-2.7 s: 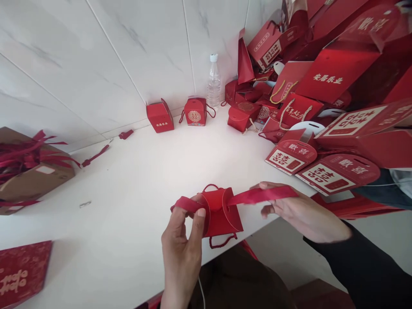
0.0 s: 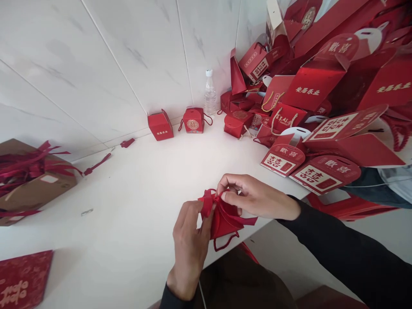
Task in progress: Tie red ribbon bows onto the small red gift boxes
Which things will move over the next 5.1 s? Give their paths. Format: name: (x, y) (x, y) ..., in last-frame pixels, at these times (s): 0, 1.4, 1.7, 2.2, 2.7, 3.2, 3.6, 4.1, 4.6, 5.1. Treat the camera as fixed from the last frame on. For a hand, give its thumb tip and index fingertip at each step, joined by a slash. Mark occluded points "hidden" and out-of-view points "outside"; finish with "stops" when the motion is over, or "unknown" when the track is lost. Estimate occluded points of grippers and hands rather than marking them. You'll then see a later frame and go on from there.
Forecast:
small red gift box with cord handles: (224, 220) (224, 211) (227, 211) (224, 213) (225, 213) (229, 217) (227, 214) (226, 215) (226, 215) (230, 212)
red satin ribbon: (214, 201) (220, 201) (222, 190) (211, 192) (213, 191) (213, 200) (215, 193) (217, 195) (216, 199) (220, 201)
left hand: (209, 206)/(212, 211) (200, 206)/(207, 212) (214, 193)/(215, 196) (210, 191)/(201, 184) (207, 188)/(212, 191) (221, 200)/(229, 198) (218, 190)/(218, 215) (223, 195)/(227, 190) (216, 200)/(218, 190) (214, 203)/(219, 201)
right hand: (221, 197)/(221, 199) (245, 178)/(238, 175) (232, 180)/(222, 179) (221, 191)/(217, 185) (227, 189)/(221, 193) (216, 196)/(214, 200) (221, 187)/(217, 191) (221, 199)/(221, 195) (224, 200)/(212, 183) (221, 194)/(213, 196)

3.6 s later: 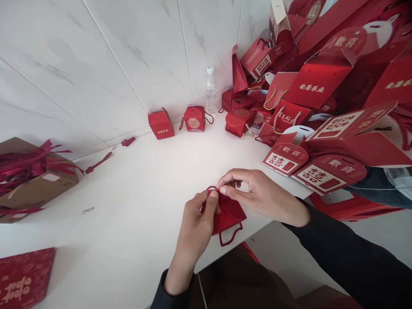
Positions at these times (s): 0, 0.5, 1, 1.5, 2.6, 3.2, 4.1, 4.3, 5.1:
small red gift box with cord handles: (228, 214) (227, 215) (227, 215) (231, 212) (228, 210) (230, 217) (238, 225) stops
red satin ribbon: (216, 193) (218, 194) (217, 199) (221, 200) (228, 204) (231, 217) (234, 218) (233, 225) (238, 226)
left hand: (218, 190)/(219, 215) (223, 194)/(227, 190) (217, 200)/(219, 189) (214, 203)/(220, 201) (212, 226)/(216, 230) (213, 223)/(215, 224) (221, 231)/(225, 230) (221, 231)/(225, 229) (220, 232)/(224, 236)
right hand: (222, 187)/(218, 191) (221, 199)/(221, 195) (225, 199)/(213, 182) (222, 194)/(214, 196) (246, 179)/(243, 178) (249, 239)/(248, 245) (245, 203)/(238, 202) (240, 218)/(231, 217) (237, 210)/(244, 216)

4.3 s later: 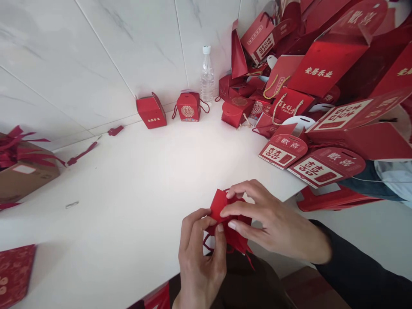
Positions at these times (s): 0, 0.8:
right hand: (234, 214)/(225, 213) (232, 206)/(238, 212)

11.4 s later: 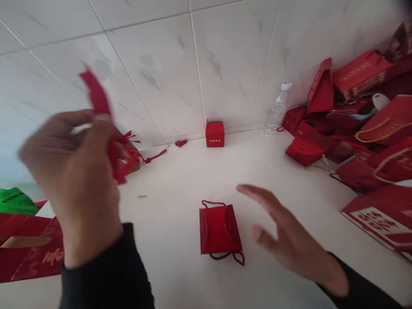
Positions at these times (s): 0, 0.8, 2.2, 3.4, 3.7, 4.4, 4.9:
small red gift box with gold emblem: (220, 229) (224, 237) (225, 241) (219, 252) (220, 252) (224, 242) (226, 250)
red satin ribbon: (106, 124) (276, 300) (247, 277) (231, 300) (230, 302) (250, 240) (242, 240)
left hand: (102, 115)/(107, 111) (216, 229)/(221, 220) (224, 241)/(228, 232) (202, 254)/(192, 236) (204, 244)/(205, 245) (183, 257)/(202, 246) (182, 248)/(184, 252)
right hand: (244, 220)/(235, 186) (271, 229)/(280, 247) (267, 239)/(246, 239) (213, 236)/(218, 250) (209, 238)/(210, 246) (254, 243)/(253, 252) (277, 228)/(271, 214)

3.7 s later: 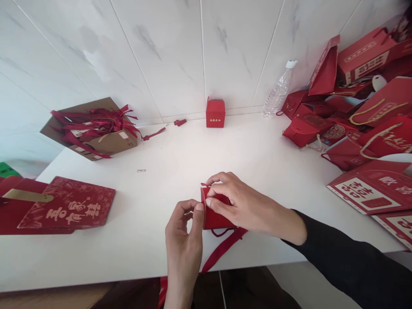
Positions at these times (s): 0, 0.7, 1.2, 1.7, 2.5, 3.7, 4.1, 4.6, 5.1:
small red gift box with gold emblem: (218, 210) (220, 207) (223, 207) (240, 220) (246, 220) (245, 220) (245, 216) (240, 215) (240, 214)
red satin ribbon: (225, 245) (245, 204) (238, 198) (252, 202) (266, 201) (231, 202) (243, 208) (242, 207) (246, 205)
left hand: (203, 202)/(203, 205) (182, 216)/(199, 211) (182, 204)/(183, 209) (212, 200)/(213, 205) (224, 188)/(224, 194) (232, 197)/(233, 194) (229, 217)/(222, 230) (212, 212)/(214, 219) (231, 194)/(229, 203)
right hand: (207, 198)/(208, 205) (248, 206)/(246, 215) (271, 185)/(266, 177) (264, 184)/(259, 174) (282, 178)/(271, 169) (246, 198)/(241, 207) (269, 179)/(279, 199) (273, 188)/(272, 196) (275, 188)/(268, 189)

